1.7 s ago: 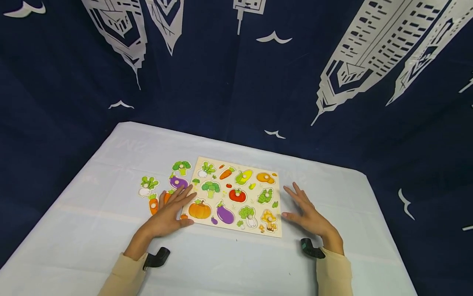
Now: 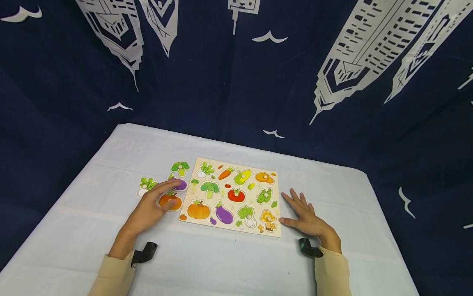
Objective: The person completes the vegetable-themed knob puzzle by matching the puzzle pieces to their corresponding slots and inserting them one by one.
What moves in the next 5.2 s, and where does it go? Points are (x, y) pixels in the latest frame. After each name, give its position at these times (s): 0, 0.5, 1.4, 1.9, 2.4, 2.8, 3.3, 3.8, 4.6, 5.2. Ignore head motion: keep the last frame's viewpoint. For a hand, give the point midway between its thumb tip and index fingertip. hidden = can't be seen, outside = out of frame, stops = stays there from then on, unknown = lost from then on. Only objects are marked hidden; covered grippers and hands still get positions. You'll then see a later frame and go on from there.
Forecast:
orange pumpkin puzzle piece: (170, 202) (170, 202) (170, 202) (170, 202) (170, 202) (170, 202) (170, 203) (171, 203) (188, 206) (196, 210)
left hand: (185, 193) (180, 205) (177, 206) (179, 205) (178, 204) (178, 205) (178, 206) (178, 205) (195, 208) (204, 211)

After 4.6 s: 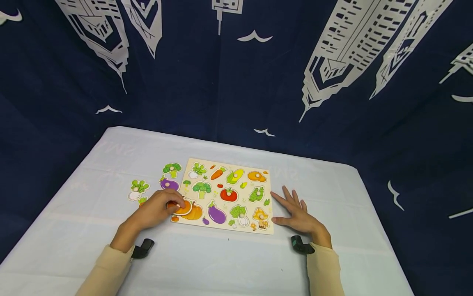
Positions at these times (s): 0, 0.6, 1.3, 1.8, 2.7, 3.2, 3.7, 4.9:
orange pumpkin puzzle piece: (180, 207) (188, 211) stops
left hand: (187, 209) (196, 212) (200, 214) (199, 211) (181, 192) (175, 186) stops

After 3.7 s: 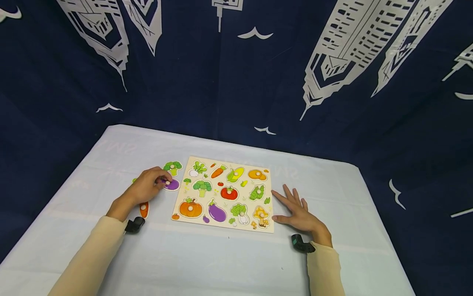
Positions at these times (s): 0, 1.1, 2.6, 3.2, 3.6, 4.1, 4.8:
purple eggplant puzzle piece: (170, 183) (169, 183) (189, 189) (198, 195) (206, 202) (214, 211) (217, 213)
left hand: (173, 183) (173, 185) (192, 190) (203, 197) (211, 203) (220, 212) (224, 215)

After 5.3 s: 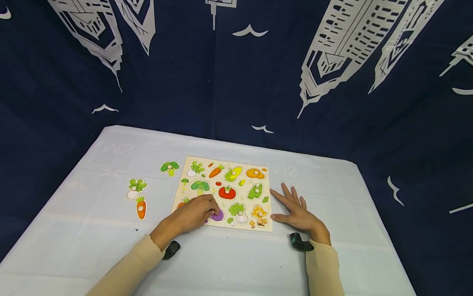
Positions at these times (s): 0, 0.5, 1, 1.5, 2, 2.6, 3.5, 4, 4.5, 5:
left hand: (221, 215) (221, 214) (222, 213) (216, 208) (208, 206) (200, 202) (182, 175) (177, 168) stops

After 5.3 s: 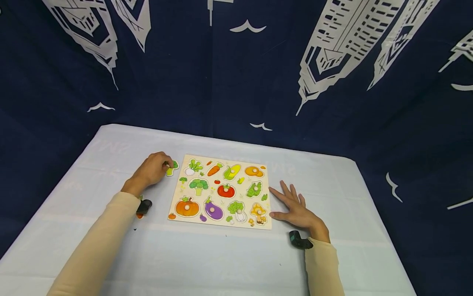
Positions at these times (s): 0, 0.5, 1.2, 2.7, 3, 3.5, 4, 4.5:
green broccoli puzzle piece: (170, 167) (173, 168) (181, 169) (198, 184) stops
left hand: (174, 167) (177, 166) (186, 169) (204, 185) (205, 187) (206, 187) (207, 186) (203, 184)

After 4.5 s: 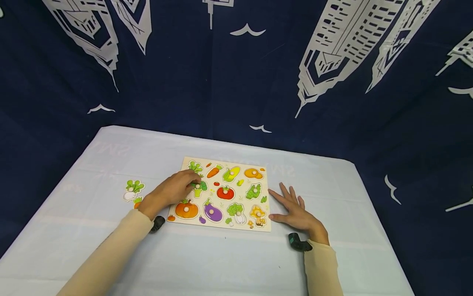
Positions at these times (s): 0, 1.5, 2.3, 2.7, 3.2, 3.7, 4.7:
leafy white radish puzzle piece: (134, 190) (134, 190) (134, 190) (134, 190) (133, 189) (134, 189) (144, 186)
left hand: (203, 185) (157, 179) (139, 189) (138, 190) (139, 190) (138, 190) (148, 187)

